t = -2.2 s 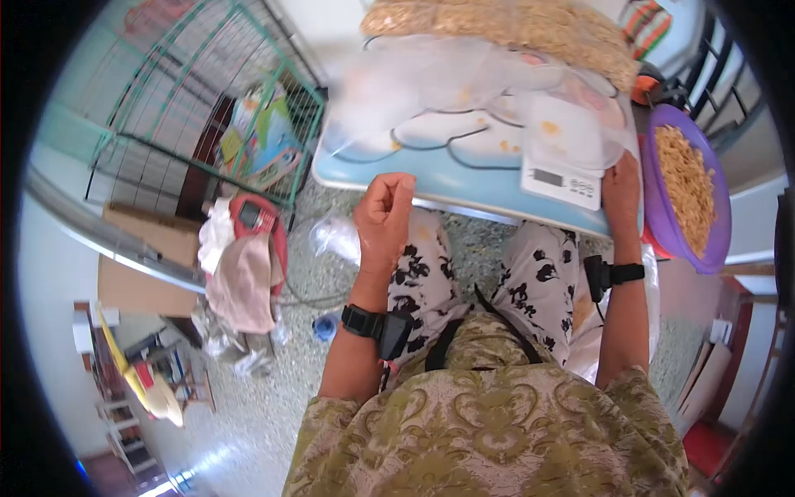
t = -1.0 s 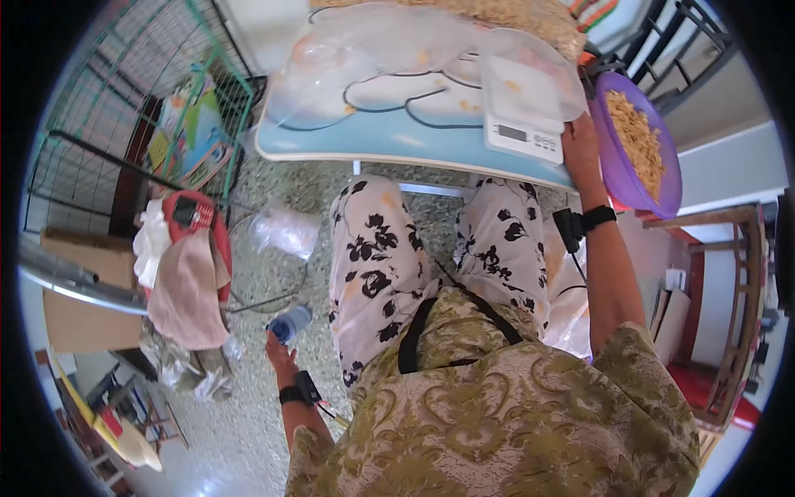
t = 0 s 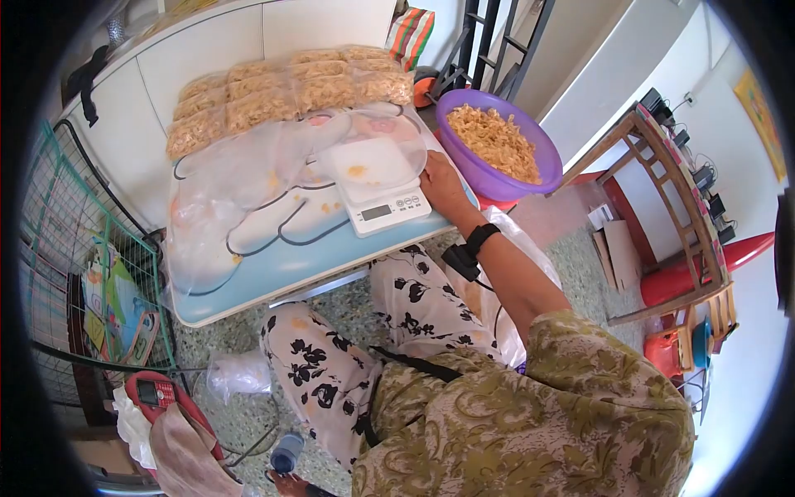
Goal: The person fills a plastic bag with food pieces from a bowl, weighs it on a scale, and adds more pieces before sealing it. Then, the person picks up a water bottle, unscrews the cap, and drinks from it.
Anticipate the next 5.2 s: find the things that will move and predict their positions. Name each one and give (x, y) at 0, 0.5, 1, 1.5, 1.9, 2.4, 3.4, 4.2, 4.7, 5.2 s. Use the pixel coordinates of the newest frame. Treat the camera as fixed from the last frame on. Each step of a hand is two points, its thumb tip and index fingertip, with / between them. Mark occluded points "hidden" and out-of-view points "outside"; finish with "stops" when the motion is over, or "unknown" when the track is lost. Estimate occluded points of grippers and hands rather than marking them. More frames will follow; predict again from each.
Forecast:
clear water bottle with blue lid and loop handle: (287, 452) (284, 451) (287, 449) (335, 451) (538, 412) (462, 356) (463, 354) (423, 354) (398, 341) (390, 351)
left hand: (270, 464)/(259, 460) (263, 476)/(259, 473) (257, 459)/(259, 463) (223, 462)/(207, 452) outside (221, 384)/(201, 357) (432, 365)/(377, 315) (363, 348)/(310, 323) (331, 331)/(282, 311) (332, 327)/(281, 312)
right hand: (421, 169)/(412, 156) (423, 166)/(415, 157) (443, 151)/(434, 143) (397, 296)/(380, 275) (329, 415)/(276, 354) (368, 392)/(329, 326) (405, 407)/(346, 328) (354, 406)/(307, 334) (328, 395)/(293, 323) (328, 395)/(291, 321)

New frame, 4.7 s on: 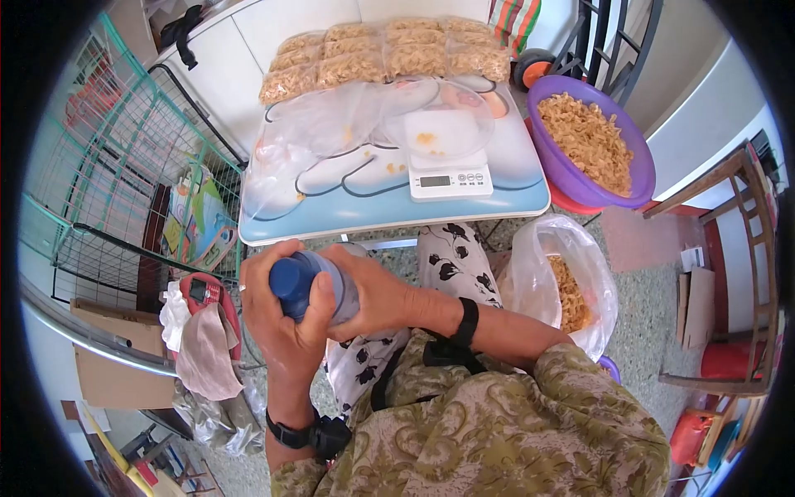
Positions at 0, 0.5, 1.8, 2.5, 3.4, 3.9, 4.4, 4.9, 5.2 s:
clear water bottle with blue lid and loop handle: (318, 288) (320, 289) (387, 308) (389, 304) (394, 300) (389, 300) (390, 301) (385, 300) (392, 295)
left hand: (326, 274)/(292, 246) (330, 270)/(293, 246) (383, 338)/(378, 292) (402, 328)/(374, 278) (405, 333)/(381, 279) (403, 323)/(366, 264) (381, 311)/(344, 283) (337, 295)/(327, 267) (287, 278)/(299, 258)
right hand: (325, 331)/(316, 261) (324, 330)/(317, 259) (391, 342)/(379, 274) (393, 341)/(385, 270) stops

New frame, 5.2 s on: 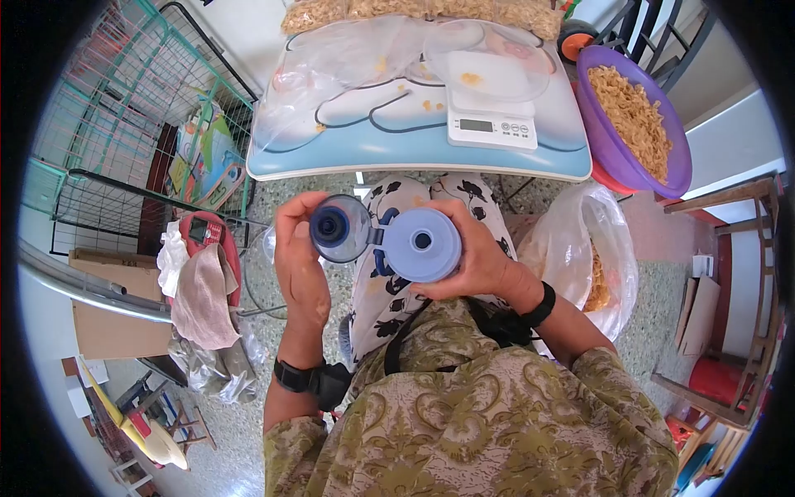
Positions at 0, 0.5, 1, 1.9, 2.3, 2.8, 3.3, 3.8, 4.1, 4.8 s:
clear water bottle with blue lid and loop handle: (420, 246) (421, 237) (455, 310) (385, 384) (354, 486) (417, 361) (441, 366) (473, 359) (468, 349) (470, 333)
left hand: (299, 217)/(314, 195) (337, 220)/(359, 205) (389, 227)/(399, 227) (389, 258)/(399, 244) (381, 254)/(384, 235) (392, 222)/(384, 199) (396, 215)/(382, 191) (385, 220)/(369, 200) (380, 216)/(364, 197) (379, 215)/(364, 197)
right hand: (417, 289)/(422, 209) (413, 287)/(418, 197) (437, 324)/(436, 228) (412, 454)/(518, 406) outside (373, 253)/(351, 163) (373, 191)/(419, 50) unknown

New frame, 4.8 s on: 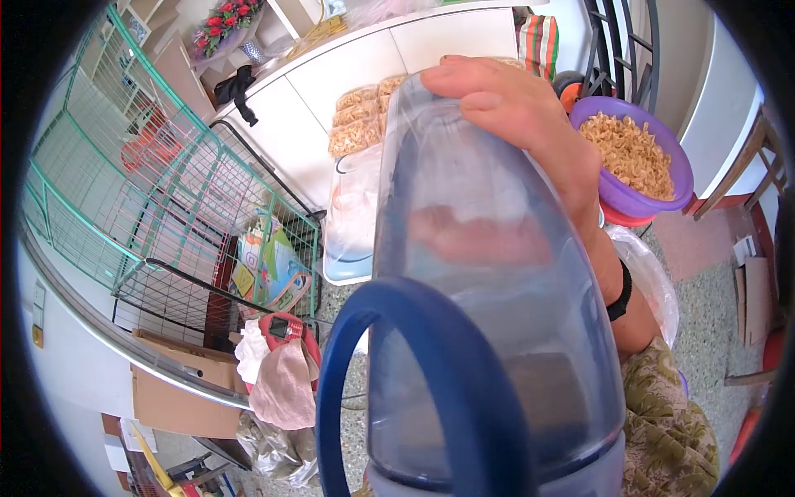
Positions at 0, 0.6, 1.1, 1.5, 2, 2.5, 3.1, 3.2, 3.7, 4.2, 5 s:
clear water bottle with blue lid and loop handle: (487, 304) (488, 302) (492, 302) (481, 301) (490, 298) (502, 294) (490, 311) (491, 307) (487, 322) (484, 319) (488, 284)
left hand: (441, 302)/(427, 290) (445, 300)/(430, 289) (445, 302)/(428, 288) (450, 302)/(432, 289) (441, 303)/(425, 289) (443, 301)/(427, 289) (443, 303)/(434, 296) (450, 298)/(442, 301) (443, 316)/(427, 301) (440, 307)/(428, 296) (439, 300)/(424, 287)
right hand: (429, 201)/(464, 112) (445, 201)/(451, 124) (440, 213)/(449, 132) (430, 234)/(451, 138) unknown

